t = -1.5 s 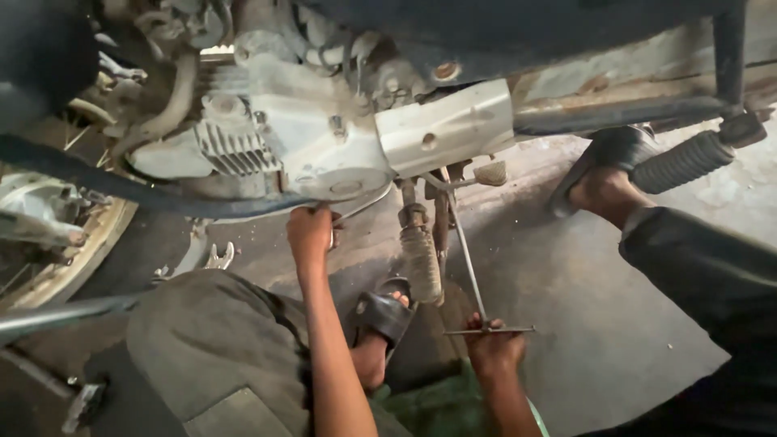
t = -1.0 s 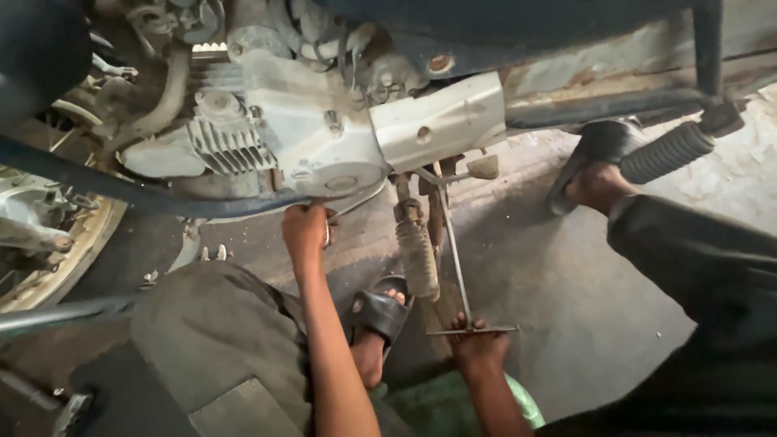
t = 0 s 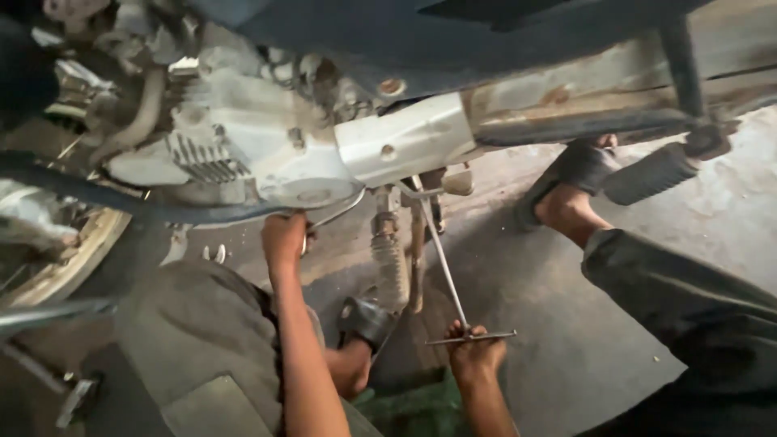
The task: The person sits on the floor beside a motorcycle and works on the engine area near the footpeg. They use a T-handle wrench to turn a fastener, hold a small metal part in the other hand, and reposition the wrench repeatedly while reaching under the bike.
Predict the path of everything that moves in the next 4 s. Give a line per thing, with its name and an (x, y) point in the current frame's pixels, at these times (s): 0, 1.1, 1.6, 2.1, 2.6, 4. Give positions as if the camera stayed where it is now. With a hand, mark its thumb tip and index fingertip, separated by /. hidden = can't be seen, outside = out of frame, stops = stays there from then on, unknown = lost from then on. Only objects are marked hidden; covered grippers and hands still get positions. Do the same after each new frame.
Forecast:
left hand: (299, 209)/(302, 220) (315, 221)/(307, 207) (320, 222)/(308, 214) (316, 218)/(309, 215) (311, 218)/(309, 218) (297, 213)/(309, 223)
right hand: (491, 329)/(475, 333) (489, 332)/(468, 328) (476, 336)/(460, 334) (480, 333)/(462, 338) (493, 336)/(479, 341) (483, 334)/(467, 345)

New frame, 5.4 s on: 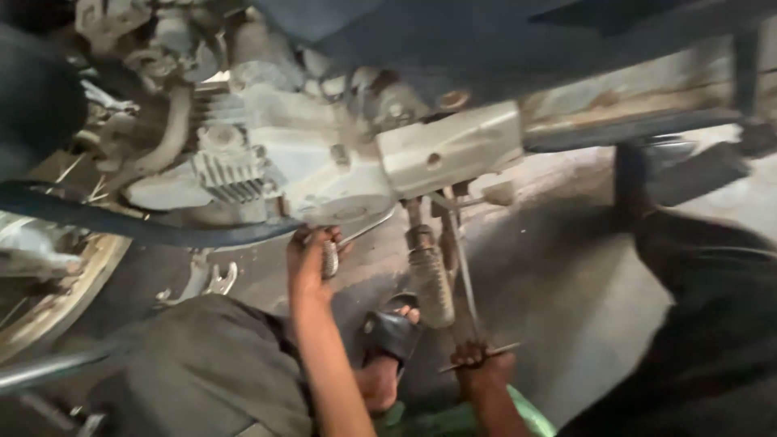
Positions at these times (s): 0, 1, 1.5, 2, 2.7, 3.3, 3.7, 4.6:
T-handle socket wrench: (470, 297) (469, 289) (474, 291) (519, 272) (492, 291) (491, 301) stops
left hand: (327, 230)/(321, 227) (294, 221)/(299, 232) (291, 227)/(298, 237) (306, 216)/(312, 226) (291, 224)/(300, 233) (299, 225)/(307, 235) (299, 226)/(309, 234) (296, 230)/(302, 233)
right hand: (495, 338)/(490, 349) (498, 333)/(490, 341) (526, 329)/(492, 334) (506, 310)/(491, 326) (522, 300)/(529, 312) (505, 161)/(495, 163) (509, 156)/(500, 164) (515, 151)/(506, 164)

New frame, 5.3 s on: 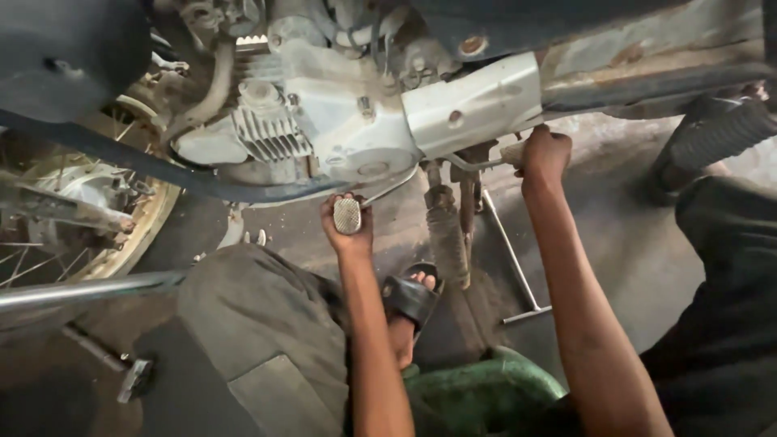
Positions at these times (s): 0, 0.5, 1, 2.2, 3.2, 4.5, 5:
right hand: (542, 125)/(529, 140) (543, 133)/(532, 149) (539, 130)/(526, 151) (537, 137)/(529, 159) (538, 136)/(532, 154) (546, 130)/(536, 154) (546, 136)/(546, 152)

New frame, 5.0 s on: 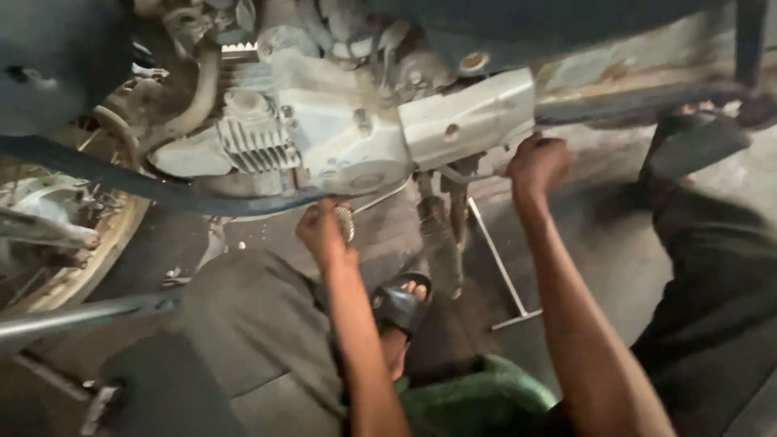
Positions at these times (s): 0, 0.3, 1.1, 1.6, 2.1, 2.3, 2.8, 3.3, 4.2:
metal heel-toe gear shift lever: (388, 194) (395, 190) (393, 195) (390, 195) (390, 194) (390, 193) (387, 207) (380, 209) (377, 211)
left hand: (330, 195)/(335, 200) (340, 197)/(345, 201) (333, 203)/(336, 202) (331, 203)/(337, 203) (331, 204)/(338, 203) (331, 203)/(338, 200) (327, 220)/(332, 218) (323, 212)/(334, 213) (317, 213)/(332, 222)
right hand: (540, 131)/(539, 147) (545, 123)/(543, 138) (551, 125)/(534, 154) (541, 132)/(532, 159) (540, 124)/(531, 150) (539, 126)/(531, 154) (541, 138)/(530, 165) (528, 140)/(527, 162) (521, 143)/(518, 165)

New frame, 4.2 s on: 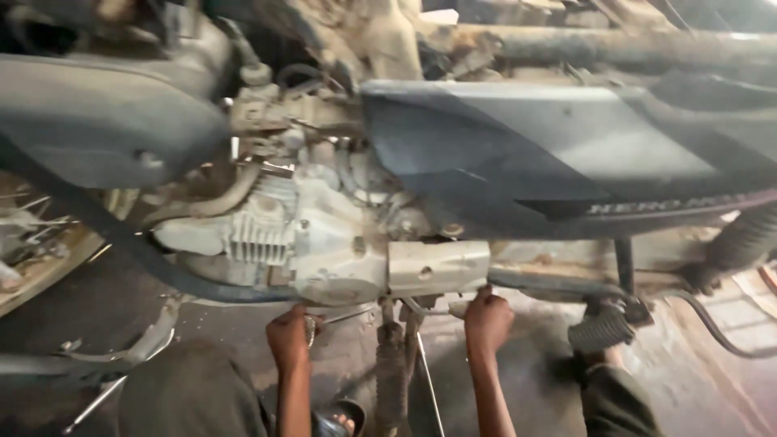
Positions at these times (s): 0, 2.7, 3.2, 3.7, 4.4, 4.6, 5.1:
T-handle socket wrench: (431, 388) (431, 388) (431, 388) (464, 399) outside outside outside
metal heel-toe gear shift lever: (357, 314) (368, 296) (365, 303) (361, 312) (403, 363) stops
left hand: (300, 305)/(312, 316) (314, 288)/(306, 289) unknown

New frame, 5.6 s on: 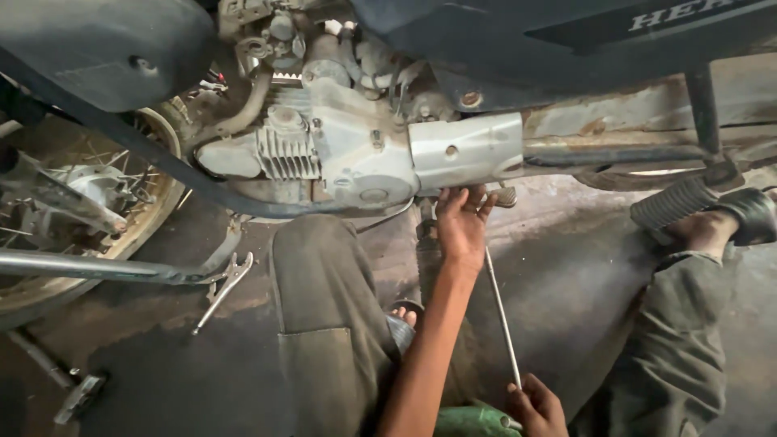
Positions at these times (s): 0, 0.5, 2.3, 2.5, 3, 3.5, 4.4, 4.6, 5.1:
T-handle socket wrench: (503, 318) (497, 328) hidden hidden hidden (450, 303) (459, 324) (461, 314) (543, 321)
left hand: (467, 197)/(457, 186) (466, 192)/(444, 182) (423, 201)/(426, 199) (420, 199)/(423, 196) (430, 200)/(431, 199) (437, 204)/(433, 207) (472, 232)/(467, 233) (470, 232)/(464, 233) (472, 243)/(473, 247)

